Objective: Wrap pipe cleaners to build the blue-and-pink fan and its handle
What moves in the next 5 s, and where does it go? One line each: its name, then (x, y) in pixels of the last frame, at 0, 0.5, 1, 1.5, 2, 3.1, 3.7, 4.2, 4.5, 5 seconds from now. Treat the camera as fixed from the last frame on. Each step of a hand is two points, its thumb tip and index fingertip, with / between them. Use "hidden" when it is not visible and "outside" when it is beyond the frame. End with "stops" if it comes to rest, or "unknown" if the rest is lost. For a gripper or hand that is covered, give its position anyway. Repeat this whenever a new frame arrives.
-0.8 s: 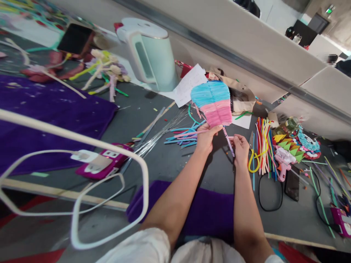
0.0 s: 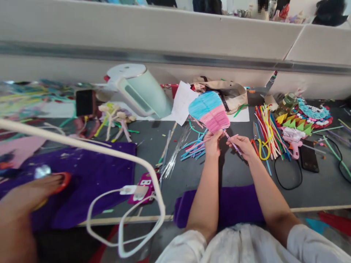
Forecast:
blue-and-pink pipe cleaner fan: (211, 113) (211, 115) (219, 114) (216, 116) (217, 115) (212, 115) (218, 116) (214, 115) (214, 115) (213, 111)
right hand: (231, 139)/(229, 141) (230, 141)/(228, 141) (231, 141)/(230, 144) (229, 143)/(228, 145) (228, 145)/(228, 144) (230, 142)/(230, 142) (229, 144)/(226, 144) (227, 142)/(227, 145) (227, 145)/(226, 145) (228, 140)/(223, 149)

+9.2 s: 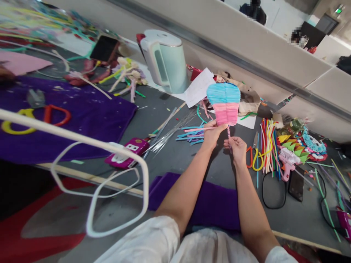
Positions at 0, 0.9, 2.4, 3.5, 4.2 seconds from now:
blue-and-pink pipe cleaner fan: (225, 104) (223, 106) (226, 105) (238, 115) (254, 124)
pink pipe cleaner: (202, 129) (201, 128) (202, 128) (223, 127) (231, 125)
left hand: (228, 125)/(226, 123) (226, 125)/(224, 124) (228, 126)/(225, 124) (231, 127)/(231, 130) (238, 138)/(237, 136)
right hand: (229, 138)/(229, 139) (231, 139)/(227, 139) (229, 141)/(228, 141) (235, 138)/(234, 136) (239, 139)/(239, 140)

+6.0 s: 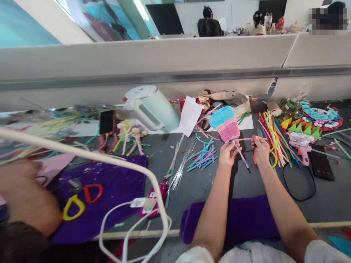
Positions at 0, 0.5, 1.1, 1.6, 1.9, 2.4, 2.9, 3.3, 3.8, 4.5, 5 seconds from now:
blue-and-pink pipe cleaner fan: (226, 123) (220, 122) (223, 127) (220, 127) (221, 126) (223, 122) stops
pink pipe cleaner: (245, 140) (249, 136) (252, 138) (249, 139) (241, 141) (229, 153) (224, 165) (230, 163) (251, 138) (247, 138) (239, 142)
right hand: (255, 137)/(254, 138) (240, 143)/(239, 143) (242, 142)/(241, 145) (236, 148)/(232, 143) (237, 146)/(234, 143) (235, 148)/(236, 148) (234, 151)/(234, 147) (237, 147)/(236, 145) (239, 142)/(238, 144) (237, 144)/(239, 144) (237, 145)/(236, 144)

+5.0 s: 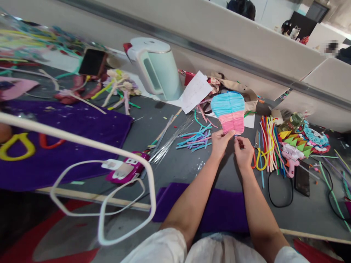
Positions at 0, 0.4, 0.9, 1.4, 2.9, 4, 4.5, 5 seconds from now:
blue-and-pink pipe cleaner fan: (229, 113) (233, 115) (229, 114) (229, 112) (229, 112) (224, 113) (230, 112) (221, 111)
pink pipe cleaner: (239, 138) (225, 149) (223, 151) (243, 149) (229, 142) (231, 147) (241, 138) (244, 136)
left hand: (235, 131)/(233, 135) (235, 133)/(233, 134) (234, 131)/(233, 133) (235, 131)/(234, 133) (233, 130)/(231, 134) (232, 129)/(230, 131) (234, 131)/(232, 132) (230, 127)/(228, 130)
right hand: (237, 140)/(235, 138) (235, 143)/(235, 143) (231, 145)/(232, 142) (235, 142)/(234, 141) stops

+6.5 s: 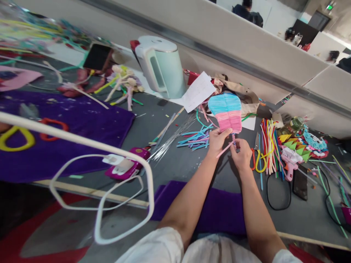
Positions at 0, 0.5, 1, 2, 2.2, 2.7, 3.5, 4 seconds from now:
blue-and-pink pipe cleaner fan: (227, 113) (225, 111) (223, 114) (226, 116) (228, 117) (226, 118) (221, 120) (224, 118)
pink pipe cleaner: (225, 149) (248, 143) (242, 142) (234, 146) (226, 155) (229, 149) (233, 146) (239, 145)
left hand: (233, 129)/(230, 132) (232, 129)/(230, 130) (228, 130)/(225, 131) (229, 134)/(226, 134) stops

